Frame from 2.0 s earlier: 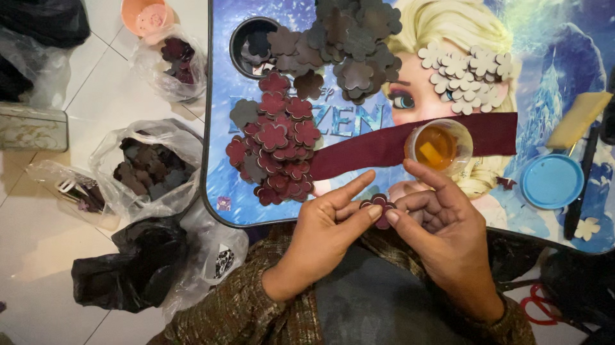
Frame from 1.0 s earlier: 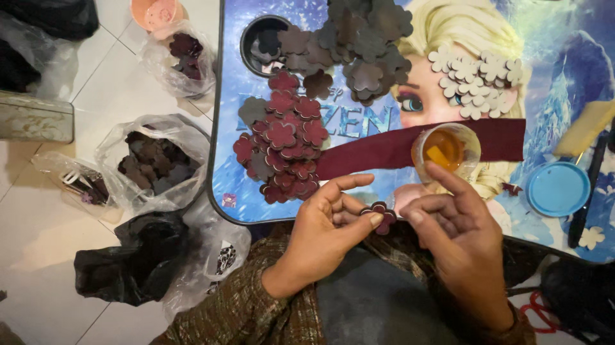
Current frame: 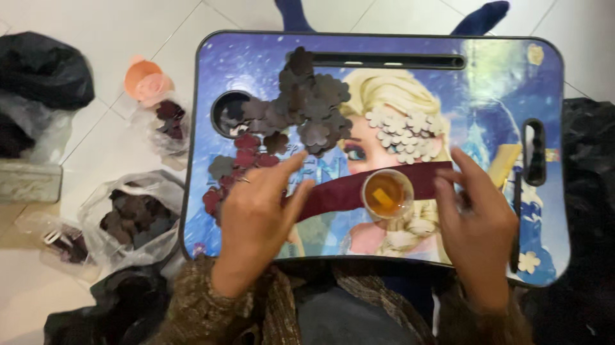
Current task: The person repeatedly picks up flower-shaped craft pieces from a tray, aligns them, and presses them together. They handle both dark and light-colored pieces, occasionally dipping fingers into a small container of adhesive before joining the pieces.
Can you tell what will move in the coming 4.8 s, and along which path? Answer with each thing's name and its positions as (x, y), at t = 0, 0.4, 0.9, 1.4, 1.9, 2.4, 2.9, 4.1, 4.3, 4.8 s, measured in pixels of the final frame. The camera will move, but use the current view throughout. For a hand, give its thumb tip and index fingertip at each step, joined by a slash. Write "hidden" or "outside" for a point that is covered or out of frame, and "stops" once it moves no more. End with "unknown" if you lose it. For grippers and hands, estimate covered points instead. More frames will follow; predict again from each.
small maroon flower with white back: hidden hidden (434, 144) (364, 226) (343, 224) (341, 217) (351, 221) (348, 220) (349, 223) (362, 233)
left hand: (310, 184)/(300, 154) (340, 208)/(339, 185) (342, 216)/(342, 198) (357, 228)/(363, 210) (337, 223)/(343, 207) (332, 220)/(339, 201) (338, 220)/(350, 205) (337, 216)/(339, 184) (336, 218)/(339, 187) (344, 229)/(350, 200)
right hand: (439, 181)/(456, 149) (406, 161)/(415, 115) (447, 146)/(502, 102) (369, 246)/(397, 219) (361, 215)/(384, 186) (375, 232)/(394, 210) (377, 248)/(369, 227) (370, 240)/(353, 223) (383, 235)/(378, 220) (378, 235)/(400, 200)

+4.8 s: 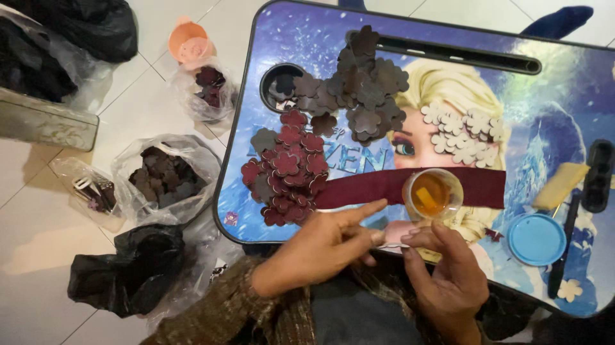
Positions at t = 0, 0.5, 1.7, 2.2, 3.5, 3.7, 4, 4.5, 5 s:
small maroon flower with white back: (392, 246) (412, 242) (411, 269) (408, 262) (382, 259) stops
dark brown flower piece: hidden hidden (376, 227) (383, 249) (379, 254) stops
left hand: (374, 240)/(383, 210) (368, 123)/(360, 116) (364, 220)/(380, 225) (361, 236)/(384, 238) (372, 256)/(386, 251) (370, 253)/(381, 244) (369, 257)/(382, 247) (374, 261)/(381, 236) (376, 265)/(379, 227)
right hand: (407, 250)/(439, 221) (425, 252)/(459, 221) (423, 273)/(446, 228) (420, 267)/(446, 224) (389, 262)/(412, 211) (399, 259)/(427, 211) (392, 272)/(416, 218) (389, 269)/(408, 219) (386, 265)/(406, 216)

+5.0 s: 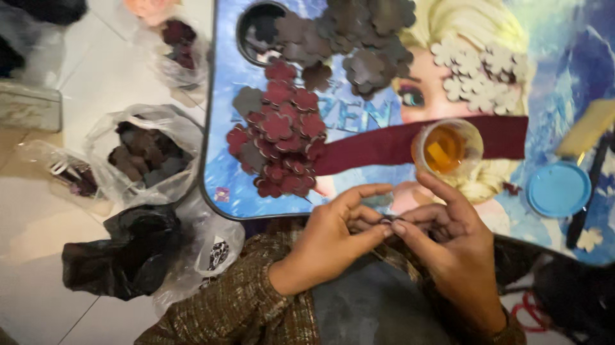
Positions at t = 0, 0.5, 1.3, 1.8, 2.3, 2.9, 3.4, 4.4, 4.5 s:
small maroon flower with white back: (388, 220) (357, 183) (323, 155) stops
dark brown flower piece: (387, 219) (354, 183) hidden hidden hidden hidden hidden hidden hidden
bunch of dark flower pieces: hidden hidden hidden (357, 9) (382, 54) hidden hidden hidden hidden
small maroon flower with white back: hidden hidden hidden hidden (494, 102) (447, 193) (390, 199) stops
left hand: (389, 230)/(390, 189) (354, 196)/(359, 158) (339, 63)/(347, 32) (349, 28)/outside (362, 65)/(370, 20) (441, 201)/(456, 166) (377, 201)/(385, 191) (382, 203)/(392, 183) (380, 201)/(393, 184)
right hand: (399, 229)/(419, 175) (407, 217)/(437, 155) (516, 168)/(560, 126) (533, 129)/(576, 81) (488, 105)/(534, 47) (453, 200)/(510, 142) (414, 174)/(445, 143) (420, 229)/(408, 205) (418, 226)/(405, 202)

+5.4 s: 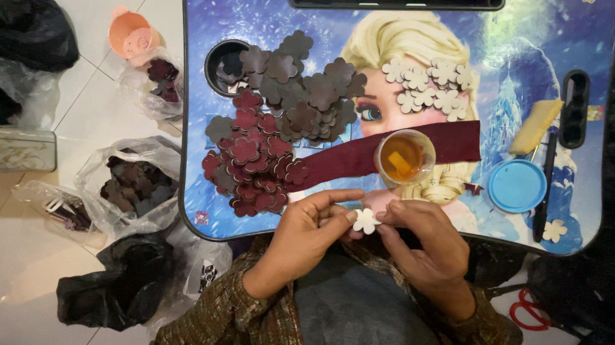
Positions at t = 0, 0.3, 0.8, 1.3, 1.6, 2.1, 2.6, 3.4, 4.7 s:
small maroon flower with white back: (365, 220) (375, 214) (374, 219) (373, 220) (372, 220) (386, 215) (379, 216) (371, 220) (371, 245)
left hand: (350, 213)/(361, 197) (352, 215)/(353, 209) (356, 218)/(356, 212) (350, 214)/(345, 205) (354, 220)/(353, 212) (336, 186)/(318, 191) (326, 97)/(316, 78) (328, 99)/(321, 83) (332, 211)/(362, 206)
right hand: (382, 225)/(397, 196) (394, 224)/(413, 180) (393, 225)/(407, 182) (394, 226)/(411, 183) (389, 225)/(410, 182) (404, 223)/(428, 178) (396, 221)/(419, 178) (388, 224)/(409, 181) (390, 246)/(396, 189)

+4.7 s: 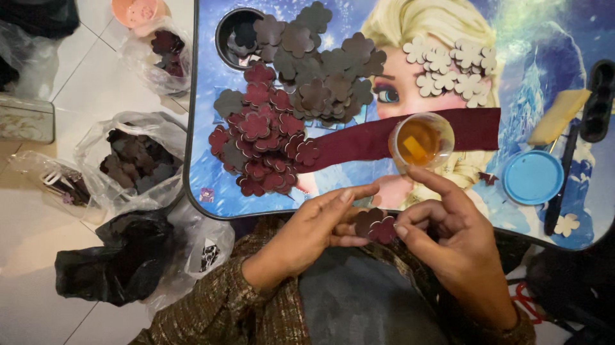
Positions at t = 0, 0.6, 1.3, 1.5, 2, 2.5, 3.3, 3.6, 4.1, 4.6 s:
small maroon flower with white back: (382, 230) (370, 225) (364, 214) (365, 214) (368, 212) (371, 219) (368, 222) (367, 216) (369, 219) (262, 120)
dark brown flower piece: (370, 223) (369, 223) (363, 212) (363, 212) (367, 210) (370, 218) (367, 219) (367, 214) (369, 217) hidden
left hand: (345, 193)/(374, 190) (348, 198)/(370, 189) (361, 213)/(361, 174) (361, 212)/(361, 173) (363, 221)/(355, 170) (348, 212)/(354, 179) (359, 219)/(357, 182) (356, 213)/(353, 177) (356, 217)/(355, 178) (268, 130)/(249, 87)
right hand: (402, 231)/(411, 173) (388, 227)/(400, 172) (400, 214)/(419, 166) (389, 220)/(406, 171) (382, 216)/(396, 169) (385, 221)/(397, 175) (378, 222)/(388, 176) (381, 226)/(397, 174) (373, 231)/(390, 174) (411, 207)/(430, 164)

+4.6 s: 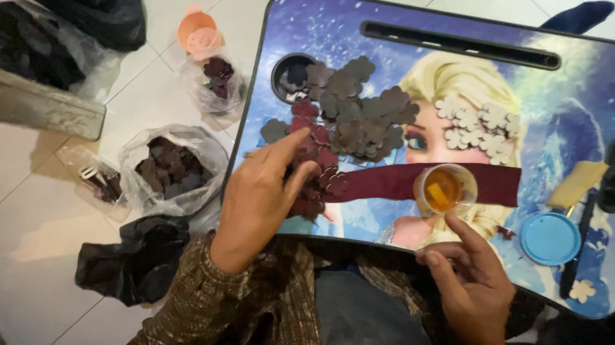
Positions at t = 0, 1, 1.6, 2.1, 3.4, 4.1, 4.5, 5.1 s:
small maroon flower with white back: hidden (506, 180) (385, 238) (389, 225) (396, 231) (405, 248) (409, 249) (410, 245)
left hand: (312, 164)/(303, 126) (392, 234)/(401, 219) (383, 232)/(389, 223) (383, 226)/(392, 208) (384, 227)/(387, 192) (388, 240)/(398, 207) (397, 239)/(409, 214) (346, 86)/(343, 71)
right hand: (431, 252)/(452, 213) (520, 191)/(572, 181) (416, 226)/(446, 192) (423, 232)/(458, 203) (419, 245)/(409, 222) (421, 249)/(441, 231) (424, 253)/(456, 235) (423, 256)/(447, 234)

